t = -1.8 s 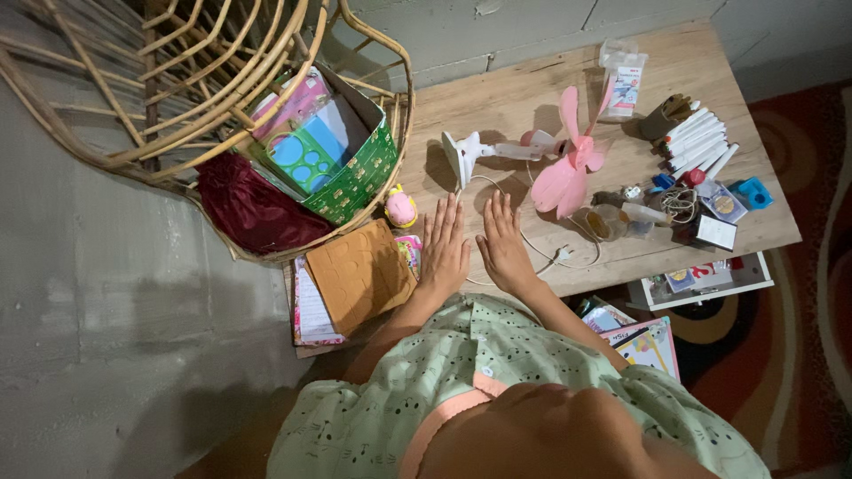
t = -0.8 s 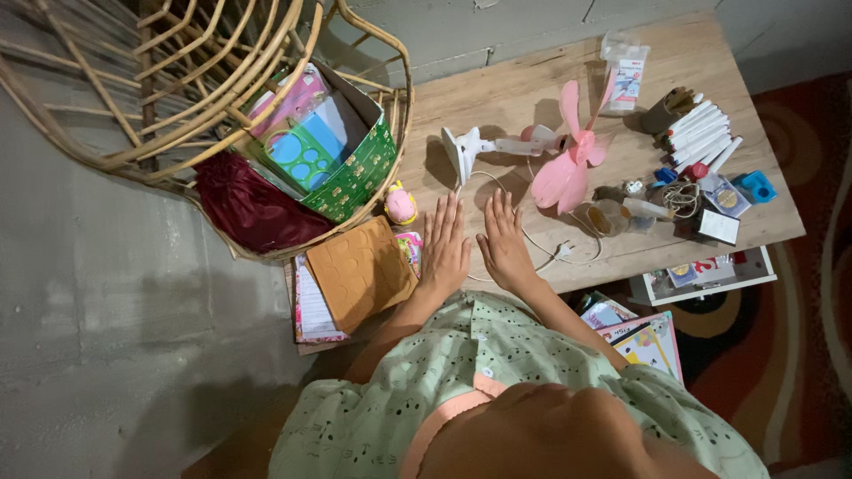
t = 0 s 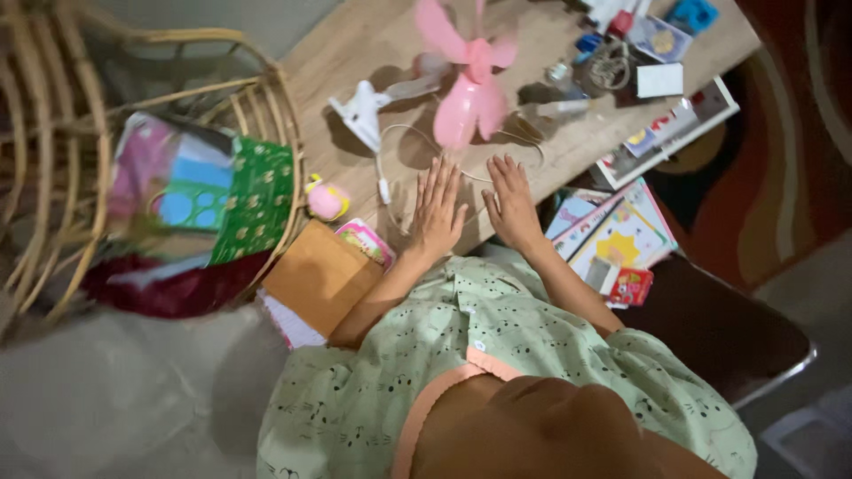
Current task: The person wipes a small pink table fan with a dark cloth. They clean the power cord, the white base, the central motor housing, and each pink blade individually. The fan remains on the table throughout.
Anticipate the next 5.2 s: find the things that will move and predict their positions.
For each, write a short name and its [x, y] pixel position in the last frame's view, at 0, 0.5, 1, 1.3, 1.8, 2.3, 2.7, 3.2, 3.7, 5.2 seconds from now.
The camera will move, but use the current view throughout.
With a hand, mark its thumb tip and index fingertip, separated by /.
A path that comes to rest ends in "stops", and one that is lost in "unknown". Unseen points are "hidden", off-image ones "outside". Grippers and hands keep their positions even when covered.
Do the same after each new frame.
dark cleaning cloth: [541, 94] [541, 94] [541, 94] [620, 136] [635, 137] [500, 169] [488, 177] [486, 199] [481, 210] [470, 229]
white fan power cord with switch: [385, 186] [385, 186] [385, 186] [385, 186] [385, 186] [385, 186] [385, 186] [385, 186] [427, 239] [449, 212]
left hand: [465, 206]/[456, 164] [547, 198]/[552, 149] [566, 200]/[581, 149] [574, 201]/[592, 151] [539, 186]/[546, 153] [408, 148]/[400, 110] [388, 136]/[397, 121] [393, 187]/[396, 172] [422, 214]/[400, 203] [466, 251]/[450, 240]
right hand: [485, 193]/[490, 161] [591, 182]/[598, 163] [600, 164]/[610, 147] [622, 158]/[622, 156] [650, 161]/[652, 157] [521, 167]/[518, 165] [513, 174]/[511, 171] [493, 203]/[493, 199] [492, 211]/[490, 203] [464, 235]/[460, 224]

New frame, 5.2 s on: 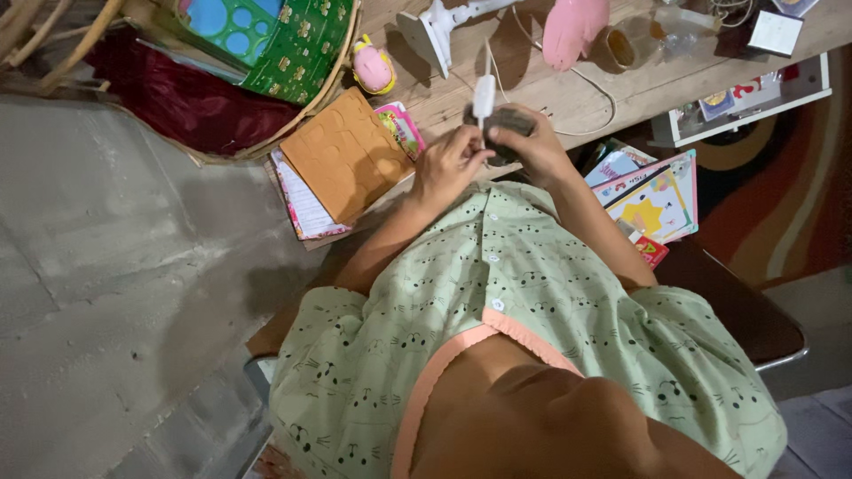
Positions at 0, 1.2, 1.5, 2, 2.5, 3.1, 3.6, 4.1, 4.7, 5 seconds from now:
dark cleaning cloth: [507, 133] [548, 145] [521, 147] [528, 152] [554, 144] [564, 100] [492, 126] [565, 115] [548, 131] [562, 133]
white fan power cord with switch: [483, 106] [466, 141] [487, 139] [486, 141] [486, 124] [467, 128] [476, 142] [503, 104] [486, 134] [479, 134]
left hand: [491, 153]/[476, 138] [464, 159]/[444, 142] [474, 133]/[471, 137] [494, 154]/[475, 150] [448, 111]/[436, 112] [460, 143]/[466, 133] [444, 160]/[447, 163] [451, 141]/[455, 109] [478, 134]/[470, 117] [468, 144]/[456, 119]
right hand: [493, 135]/[491, 119] [529, 141]/[532, 141] [502, 153]/[508, 145] [512, 147]/[514, 148] [527, 148]/[540, 145] [535, 110]/[562, 83] [477, 154]/[471, 126] [526, 124]/[548, 100] [512, 145]/[519, 118] [520, 141]/[533, 121]

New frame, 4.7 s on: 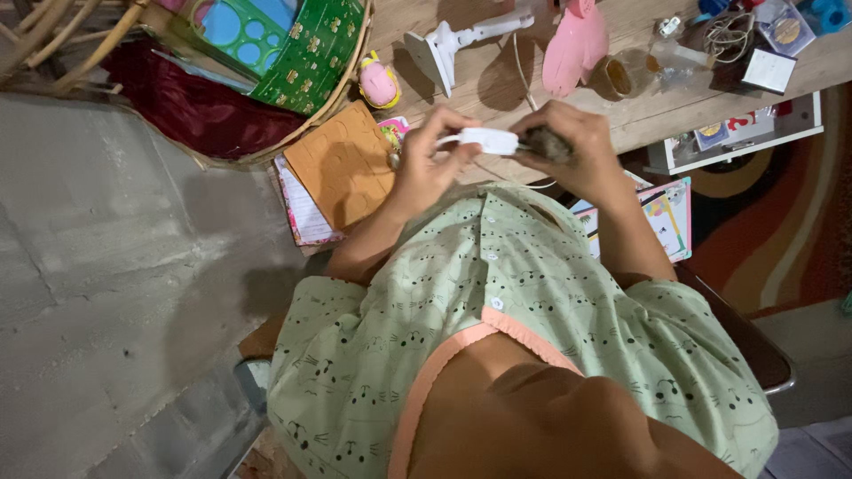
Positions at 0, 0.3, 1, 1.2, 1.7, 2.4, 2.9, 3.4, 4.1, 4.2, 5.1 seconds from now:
dark cleaning cloth: [547, 144] [561, 146] [548, 128] [547, 129] [511, 154] [544, 128] [523, 151] [511, 124] [514, 109] [504, 118] [496, 135]
white fan power cord with switch: [489, 141] [482, 141] [468, 139] [480, 146] [490, 157] [490, 96] [475, 140] [440, 136] [456, 152] [460, 155] [454, 120]
left hand: [480, 144]/[472, 127] [470, 154]/[458, 129] [444, 152]/[444, 135] [463, 160]/[457, 144] [488, 159]/[484, 134] [453, 134]/[443, 95] [457, 131]/[441, 130] [477, 145]/[463, 120] [448, 123]/[447, 123] [449, 126]/[447, 127] [500, 167]/[458, 91]
right hand: [512, 156]/[520, 130] [520, 152]/[533, 133] [537, 113]/[526, 104] [514, 152]/[543, 103] [511, 154]/[505, 136] [532, 123]/[532, 112] [513, 156]/[508, 137] [515, 133]/[518, 104] [558, 100]/[563, 85] [541, 120]/[540, 90] [521, 109]/[521, 117]

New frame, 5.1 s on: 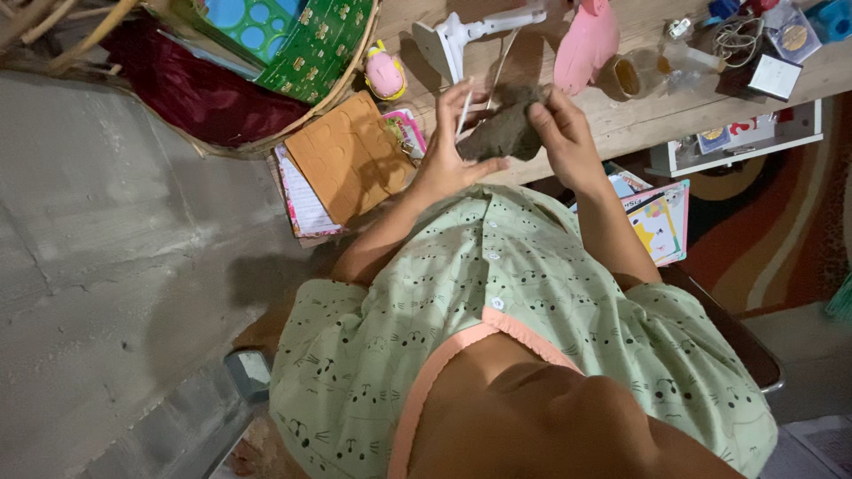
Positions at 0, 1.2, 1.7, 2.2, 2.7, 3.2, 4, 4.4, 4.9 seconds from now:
dark cleaning cloth: [506, 132] [494, 139] [534, 146] [508, 154] [517, 147] [515, 139] [569, 131] [505, 151] [519, 145]
white fan power cord with switch: [465, 114] [476, 135] [462, 138] [476, 154] [469, 139] [469, 151] [467, 136] [442, 172] [448, 183]
left hand: [509, 164]/[470, 85] [479, 132]/[485, 127] [411, 134]/[398, 117] [477, 149]/[483, 149] [450, 130]/[455, 129] [452, 156]/[449, 172] [404, 118]/[400, 109] [433, 159]/[436, 151] [428, 190]/[432, 163]
right hand: [532, 106]/[531, 115] [513, 151]/[507, 125] [536, 161]/[542, 148] [520, 164]/[518, 153] [520, 162]/[528, 147] [518, 146]/[517, 130] [571, 132]/[588, 128] [506, 157]/[513, 146] [517, 154]/[528, 140]

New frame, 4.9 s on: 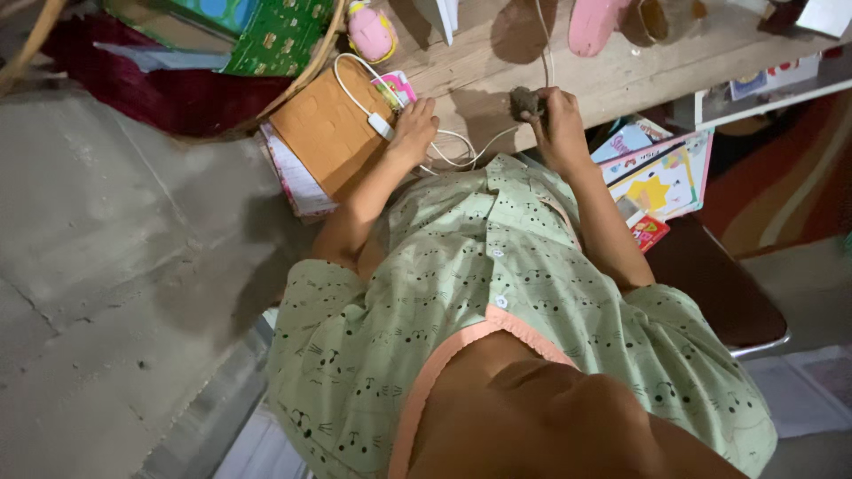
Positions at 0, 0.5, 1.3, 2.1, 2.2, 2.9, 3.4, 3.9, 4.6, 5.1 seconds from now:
small pink table fan with white base: [592, 19] [592, 19] [592, 19] [592, 19] [592, 19] [592, 19] [592, 19] [592, 19] outside outside
dark cleaning cloth: [527, 104] [548, 113] [480, 66] [512, 103] [507, 97] [590, 113] [566, 86] [581, 68] [608, 9] outside
white fan power cord with switch: [450, 146] [466, 140] [417, 74] [460, 64] [481, 66] [565, 70] [560, 55] stops
left hand: [428, 153]/[431, 122] [440, 131]/[444, 125] [412, 89]/[405, 66] [440, 95]/[442, 77] [458, 100]/[461, 81] [477, 101]/[483, 89] [481, 97]/[459, 55] outside outside outside
right hand: [525, 115]/[538, 98] [548, 112]/[564, 103] [481, 78]/[471, 51] [515, 111]/[515, 94] [502, 115]/[501, 99] [591, 114]/[596, 95] [565, 83]/[566, 70] [581, 84]/[586, 55] [608, 29]/outside outside

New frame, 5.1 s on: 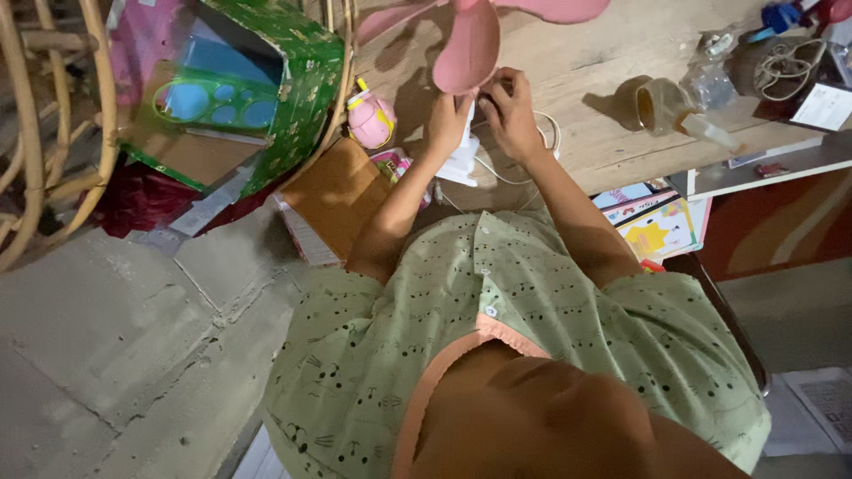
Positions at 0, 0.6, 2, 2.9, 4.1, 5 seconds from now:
small pink table fan with white base: [466, 56] [481, 68] [470, 102] [454, 123] [462, 117] [462, 117]
dark cleaning cloth: [493, 93] [508, 117] [521, 171] [577, 134] [526, 192] [560, 188]
white fan power cord with switch: [506, 178] [506, 178] [493, 156] [529, 179] [483, 163] [487, 176]
left hand: [474, 91]/[463, 84] [475, 98]/[455, 76] [475, 139]/[480, 129] [441, 166]/[454, 152] [455, 148]/[462, 149] [432, 171]/[430, 173]
right hand: [483, 104]/[481, 83] [506, 121]/[508, 110] [519, 178]/[519, 161] [577, 136]/[574, 126] [524, 195]/[530, 180] [556, 195]/[563, 182]

